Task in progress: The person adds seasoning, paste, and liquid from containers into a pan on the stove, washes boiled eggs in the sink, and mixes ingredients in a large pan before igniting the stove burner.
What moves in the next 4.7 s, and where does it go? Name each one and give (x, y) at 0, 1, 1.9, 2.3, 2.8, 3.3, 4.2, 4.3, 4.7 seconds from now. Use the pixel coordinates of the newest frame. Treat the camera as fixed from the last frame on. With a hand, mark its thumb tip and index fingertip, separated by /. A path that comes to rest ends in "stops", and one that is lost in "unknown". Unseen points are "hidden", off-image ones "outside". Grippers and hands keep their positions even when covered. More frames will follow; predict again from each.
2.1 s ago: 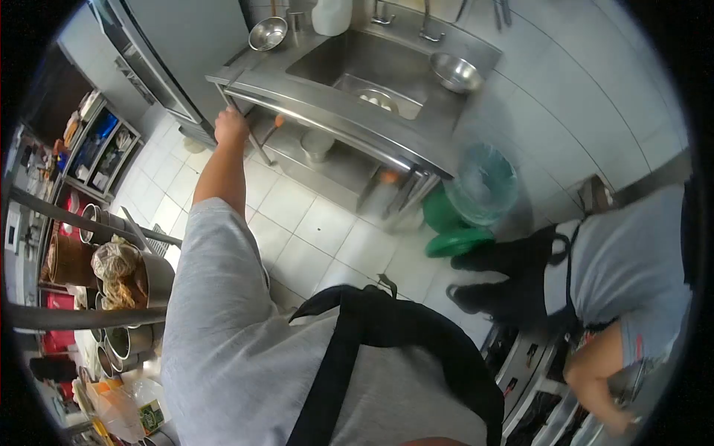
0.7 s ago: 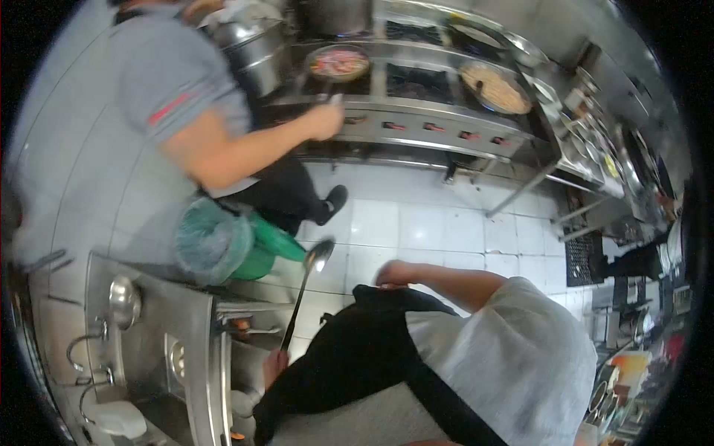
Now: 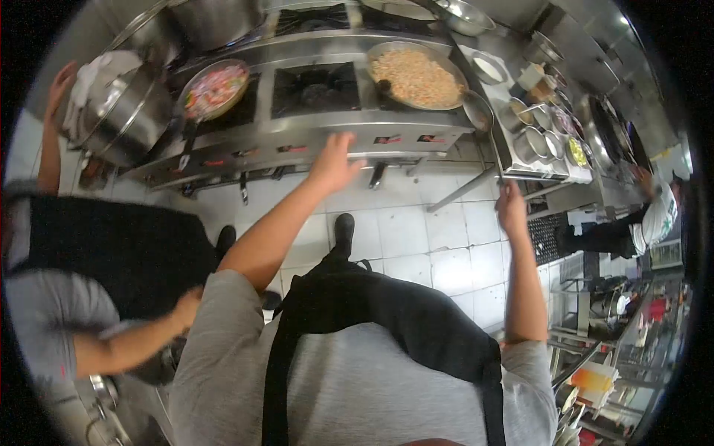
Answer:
long metal spoon: (490, 143) (449, 62) (450, 63) (443, 71) (438, 85) (445, 74) (410, 74) (415, 74) (441, 68)
left hand: (362, 161)/(352, 137) (399, 87)/(389, 73) (403, 83)/(388, 78) (412, 91)/(397, 80) (408, 96)/(406, 85) (401, 93)/(397, 81) stops
right hand: (503, 187)/(502, 182) (461, 65)/(458, 64) (462, 67)/(453, 64) (474, 90)/(466, 81) (455, 94)/(453, 95) (470, 82)/(465, 78) (438, 83)/(433, 84) (442, 86)/(440, 88) (485, 80)/(478, 81)

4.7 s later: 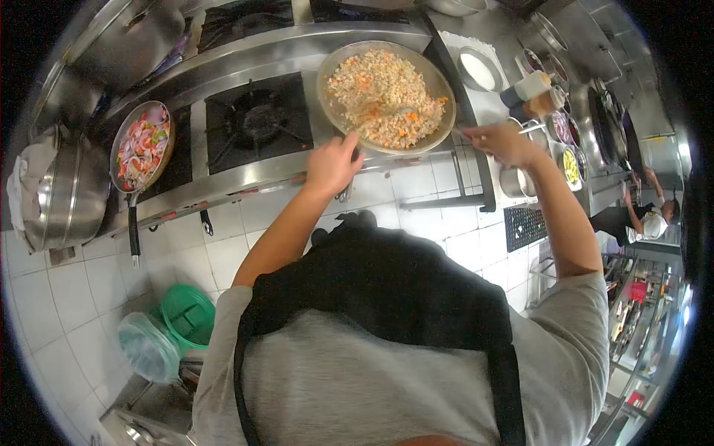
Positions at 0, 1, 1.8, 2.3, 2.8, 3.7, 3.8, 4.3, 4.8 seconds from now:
long metal spoon: (415, 118) (432, 91) (419, 93) (444, 113) (447, 123) (413, 98) (417, 99) (438, 109) (432, 132)
left hand: (360, 157)/(353, 139) (341, 138)/(330, 119) (342, 129)/(330, 121) (340, 131)/(328, 122) (331, 121)/(317, 120) (328, 120)/(317, 121) (329, 120)/(318, 121) (329, 122)/(318, 123) (337, 134)/(326, 124)
right hand: (478, 149)/(468, 140) (475, 109)/(467, 103) (436, 94)/(430, 92) (447, 115)/(445, 108) (480, 109)/(473, 109) (431, 106)/(423, 99) (435, 104)/(430, 98) (451, 111)/(446, 104) (455, 147)/(452, 139)

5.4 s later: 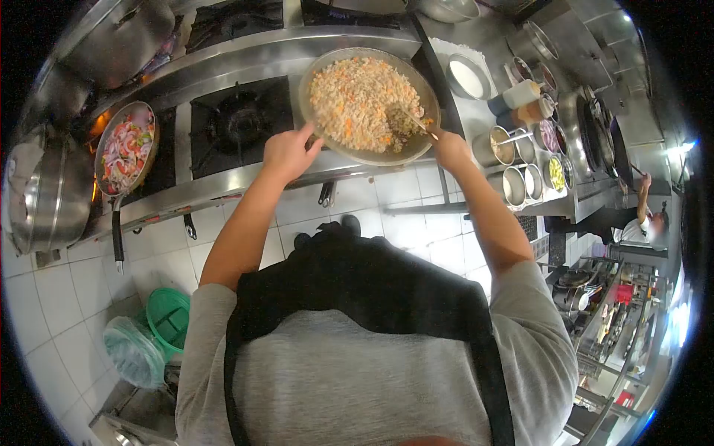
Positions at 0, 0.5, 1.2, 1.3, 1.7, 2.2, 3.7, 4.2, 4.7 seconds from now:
long metal spoon: (416, 124) (395, 108) (422, 78) (417, 85) (412, 95) (407, 100) (405, 116) (391, 101) (375, 84)
left hand: (319, 143)/(311, 129) (312, 134)/(296, 121) (304, 124)/(290, 111) (307, 121)/(291, 108) (309, 126)/(292, 115) (316, 137)/(297, 127) (322, 140)/(308, 127) stops
right hand: (433, 143)/(430, 132) (417, 127)/(409, 118) (446, 83)/(431, 80) (425, 92)/(411, 86) (450, 123)/(440, 107) (445, 116)/(434, 104) (429, 137)/(421, 126) (379, 58)/(380, 60) (395, 88)/(387, 86)

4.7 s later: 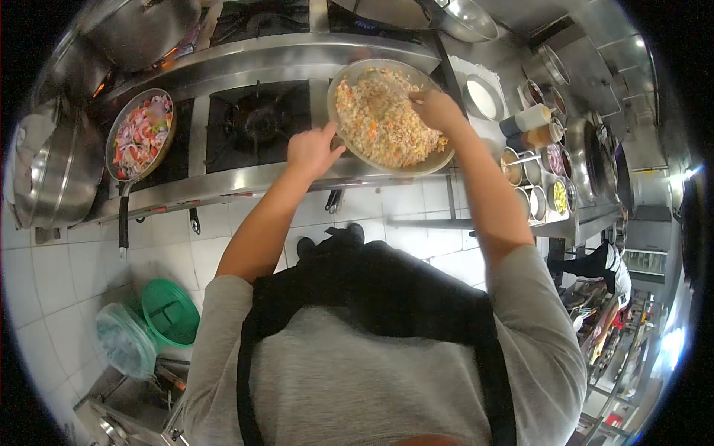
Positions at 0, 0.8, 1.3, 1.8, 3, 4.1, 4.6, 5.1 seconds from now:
long metal spoon: (399, 98) (403, 130) (399, 113) (445, 147) (415, 56) (430, 168) (427, 177) (420, 151)
large pan of fried rice: (390, 117) (392, 118) (393, 118) (394, 114) (401, 103) (394, 119) stops
left hand: (340, 150)/(332, 131) (343, 150)/(329, 135) (342, 149)/(332, 131) (335, 138)/(320, 122) (322, 120)/(315, 105) (334, 144)/(321, 130) (343, 154)/(327, 141) (343, 158)/(331, 137)
right hand: (418, 104)/(411, 101) (433, 162)/(422, 139) (431, 131)/(420, 121) (476, 182)/(469, 163) (448, 61)/(426, 53) (458, 198)/(449, 181) (454, 207)/(447, 194) (443, 170)/(438, 161)

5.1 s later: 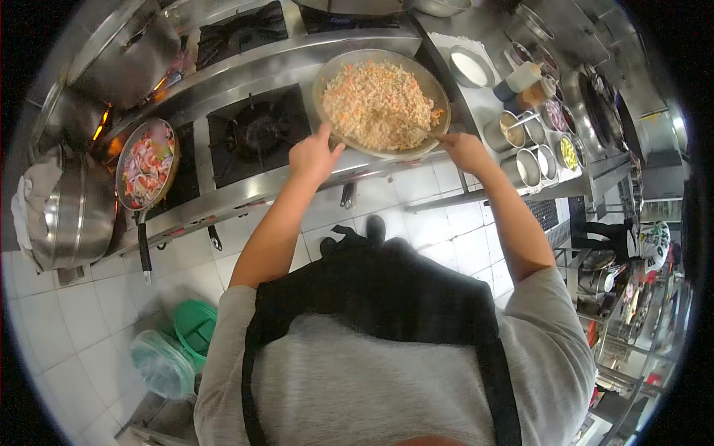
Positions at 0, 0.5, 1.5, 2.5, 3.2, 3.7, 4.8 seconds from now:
long metal spoon: (415, 127) (431, 98) (436, 130) hidden hidden hidden (446, 133)
left hand: (341, 148)/(326, 130) (330, 138)/(312, 127) (349, 147)/(322, 134) (353, 359)/(344, 356) (499, 406)/(493, 422) (528, 417)/(529, 420) unknown
right hand: (441, 141)/(435, 133) (458, 125)/(452, 119) (461, 141)/(453, 132) (427, 124)/(437, 98) (343, 326)/(336, 322) (376, 377)/(367, 377) unknown

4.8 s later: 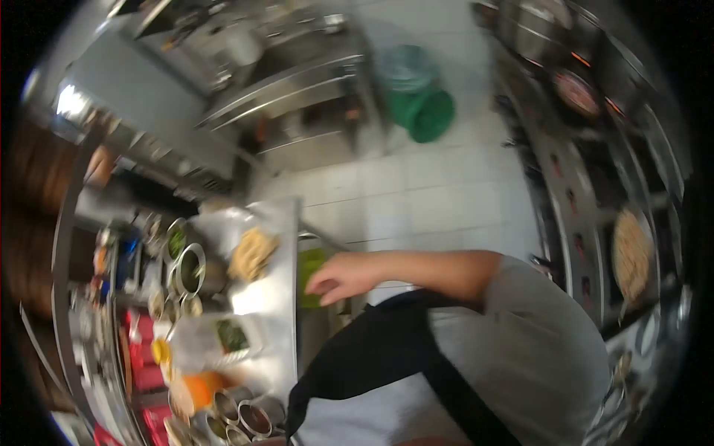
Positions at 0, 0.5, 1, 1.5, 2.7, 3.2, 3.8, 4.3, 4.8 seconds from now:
red utility lighter: hidden (524, 120) (567, 111) (565, 106) (556, 120) (553, 125) (549, 129) (544, 132) (545, 132)
red stove valve lever: hidden (538, 141) (538, 141) (538, 146) (539, 138) (537, 129) (536, 125) (534, 118) (534, 117)

